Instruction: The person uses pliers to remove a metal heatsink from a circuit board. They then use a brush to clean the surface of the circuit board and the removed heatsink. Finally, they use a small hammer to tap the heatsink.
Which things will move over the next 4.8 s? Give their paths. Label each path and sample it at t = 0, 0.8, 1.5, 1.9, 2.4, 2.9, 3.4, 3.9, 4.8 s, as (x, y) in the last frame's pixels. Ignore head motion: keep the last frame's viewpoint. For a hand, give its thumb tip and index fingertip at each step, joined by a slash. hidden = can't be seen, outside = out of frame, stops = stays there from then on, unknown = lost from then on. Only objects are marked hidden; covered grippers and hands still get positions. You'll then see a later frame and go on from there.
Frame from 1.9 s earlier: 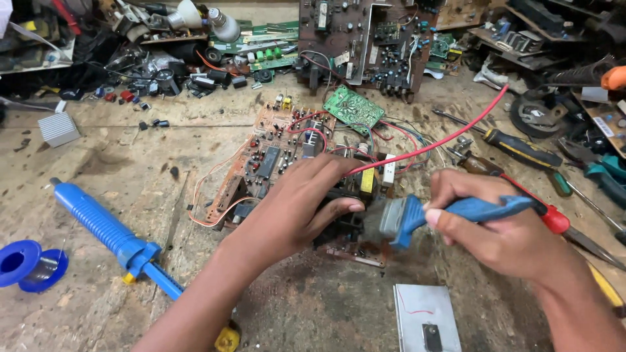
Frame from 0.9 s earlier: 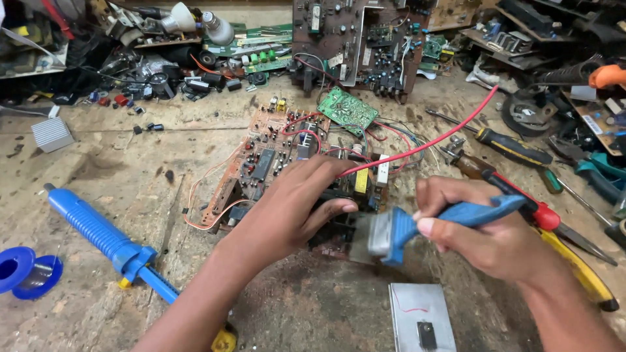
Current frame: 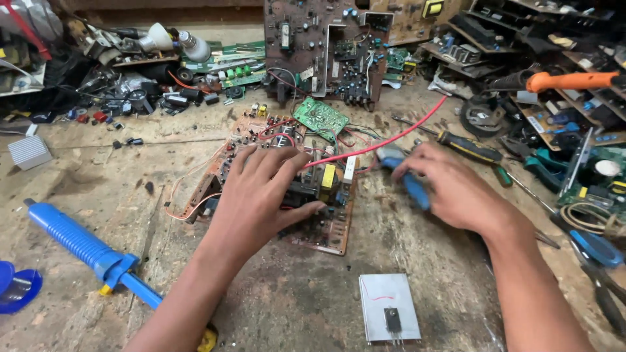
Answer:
blue-handled paintbrush: (409, 179) (389, 184) stops
aluminium heatsink with red mark: (389, 307) (389, 307) (391, 307) (378, 291) (377, 294) (377, 293) (377, 292) (372, 293) (378, 295)
stubby brown-handled screwdriver: hidden (438, 162) (452, 155) (451, 237) (401, 270) (395, 280) (390, 282) (371, 277) (354, 285)
left hand: (322, 205)/(306, 155) (345, 243)/(338, 195) outside/(391, 274) (369, 351)/(374, 243) (362, 347)/(378, 264) (364, 345)/(369, 253) (362, 345)/(367, 253) (365, 344)/(347, 263) (366, 336)/(350, 263)
right hand: (420, 188)/(392, 180) (452, 182)/(456, 166) (438, 160)/(441, 150) (471, 251)/(489, 213) (410, 278)/(428, 254) (408, 286)/(430, 268) (401, 290)/(422, 273) (380, 272)/(373, 275) (387, 286)/(382, 286)

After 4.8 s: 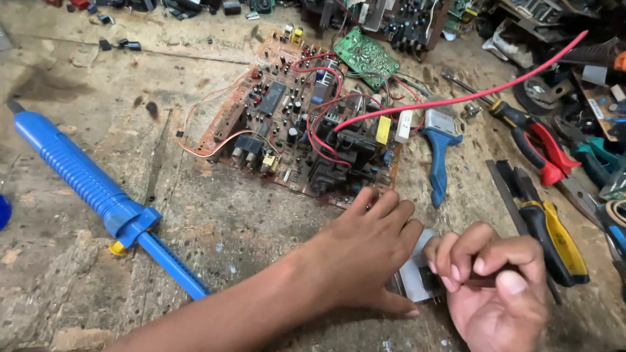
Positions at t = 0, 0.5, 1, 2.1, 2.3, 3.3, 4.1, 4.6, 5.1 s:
aluminium heatsink with red mark: (418, 269) (419, 271) (418, 276) (426, 272) (434, 279) (441, 283) (443, 281) (437, 272) (439, 279)
stubby brown-handled screwdriver: (484, 278) (494, 284) (480, 271) (505, 277) (492, 261) (503, 268) (511, 264) (511, 271) (493, 259)
left hand: (415, 315)/(403, 235) (417, 315)/(408, 236) (417, 318)/(403, 236) (416, 319)/(409, 237) (453, 344)/(414, 236) (453, 321)/(426, 248) (441, 316)/(408, 266) (448, 326)/(413, 242) (433, 343)/(441, 248)
right hand: (505, 278)/(484, 275) (512, 293)/(480, 293) (520, 279)/(485, 247) (536, 292)/(520, 255) (531, 269)/(485, 232) (545, 277)/(508, 252) (548, 269)/(504, 238) (505, 277)/(524, 259) (541, 265)/(522, 251)

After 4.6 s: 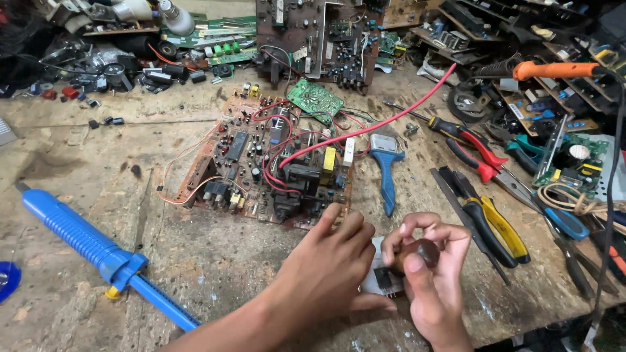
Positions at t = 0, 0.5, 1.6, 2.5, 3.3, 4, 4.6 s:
aluminium heatsink with red mark: (379, 269) (376, 273) (369, 273) (365, 268) (369, 268) (373, 266) (374, 266)
stubby brown-handled screwdriver: (417, 255) (403, 247) (409, 252) hidden hidden hidden hidden
black transistor with pale insulating pad: (383, 278) (383, 278) (383, 278) (380, 266) stops
left hand: (393, 313)/(360, 247) (375, 327)/(381, 248) (375, 311)/(355, 242) (380, 304)/(353, 241) (379, 302)/(352, 240) (377, 296)/(359, 241) (375, 297)/(360, 246)
right hand: (409, 260)/(428, 244) (436, 246)/(421, 238) (422, 270)/(424, 239) (376, 272)/(390, 257) (388, 266)/(384, 255) (404, 279)/(393, 267) (417, 288)/(400, 267)

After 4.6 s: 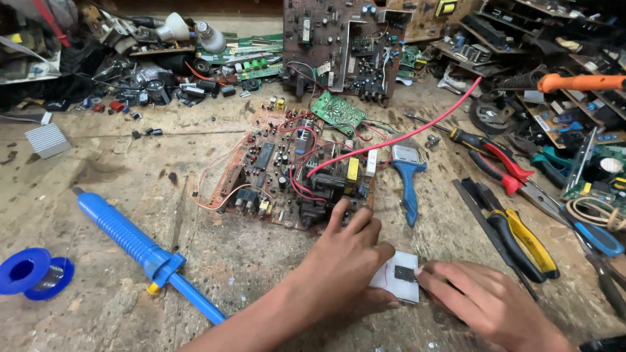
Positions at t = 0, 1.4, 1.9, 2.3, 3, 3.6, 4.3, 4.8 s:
blue-handled paintbrush: (408, 176) (408, 176) (408, 176) (408, 176) (408, 176) (408, 176) (407, 179) (508, 277)
aluminium heatsink with red mark: (395, 274) (389, 272) (389, 272) (389, 272) (389, 272) (443, 306) (443, 321) (434, 321)
black transistor with pale insulating pad: (404, 274) (406, 242) (194, 102) (135, 134) (132, 118) stops
left hand: (396, 305)/(381, 254) (414, 251)/(408, 229) (195, 115)/(186, 97) (131, 131)/(123, 132) (391, 324)/(391, 245) (452, 343)/(416, 276) outside/(410, 282) outside/(396, 256)
right hand: (439, 297)/(421, 276) (440, 252)/(431, 226) (431, 234)/(425, 220) unknown

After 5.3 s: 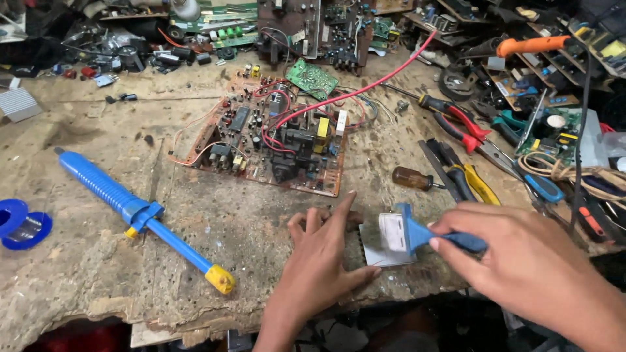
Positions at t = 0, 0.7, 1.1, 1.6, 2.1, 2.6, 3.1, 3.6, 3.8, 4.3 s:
blue-handled paintbrush: (428, 236) (444, 232) (389, 216) (448, 189) (482, 217) (455, 251) (468, 231) (494, 249) (497, 237) (446, 199)
aluminium heatsink with red mark: (383, 245) (385, 241) (388, 245) (387, 236) (392, 232) (374, 226) (386, 212) (376, 198) (378, 212) (376, 211)
left hand: (383, 274)/(351, 189) (382, 267)/(350, 185) (380, 264)/(349, 187) (381, 264)/(345, 180) (385, 249)/(374, 207) (368, 242)/(365, 219) (354, 227)/(362, 207) (384, 244)/(353, 190) (389, 248)/(348, 194) (383, 245)/(348, 188)
right hand: (439, 246)/(437, 240) (467, 242)/(448, 214) (390, 214)/(377, 217) (450, 181)/(448, 181) (483, 213)/(481, 214) (470, 256)/(463, 247) (483, 239)/(478, 231) (512, 247)/(503, 243) (516, 233)/(503, 232) (448, 196)/(447, 196)

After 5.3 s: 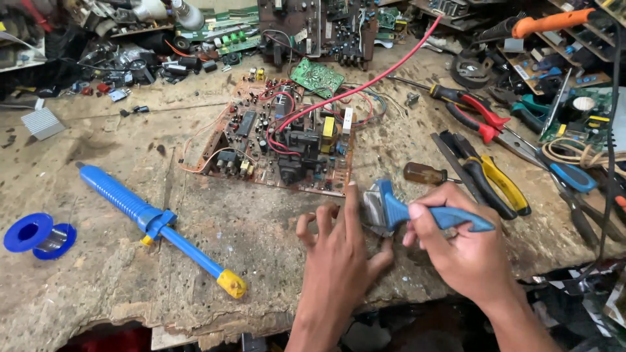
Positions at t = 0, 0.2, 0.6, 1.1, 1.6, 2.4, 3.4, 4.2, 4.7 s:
blue-handled paintbrush: (411, 213) (475, 188) (494, 219) (463, 231) (460, 230) (523, 175) stops
aluminium heatsink with red mark: (376, 215) (388, 208) (393, 208) (388, 201) (378, 212) (377, 220) (378, 233) (380, 239) (382, 239)
flat dark metal file: (459, 173) (459, 173) (459, 173) (459, 173) (459, 173) (459, 173) (462, 176) (451, 165) (438, 285)
left hand: (392, 244)/(351, 189) (391, 239)/(373, 186) (386, 233)/(381, 192) (398, 235)/(375, 187) (371, 226)/(351, 221) (379, 240)/(362, 192) (360, 249)/(374, 209) (392, 266)/(360, 221) (388, 267)/(362, 227)
right hand: (413, 212)/(413, 221) (482, 188)/(483, 189) (509, 220)/(509, 222) (483, 241)/(482, 237) (466, 238)/(466, 235) (484, 209)/(485, 192) (471, 201)/(489, 223) (499, 213)/(511, 201) (486, 346)/(479, 308)

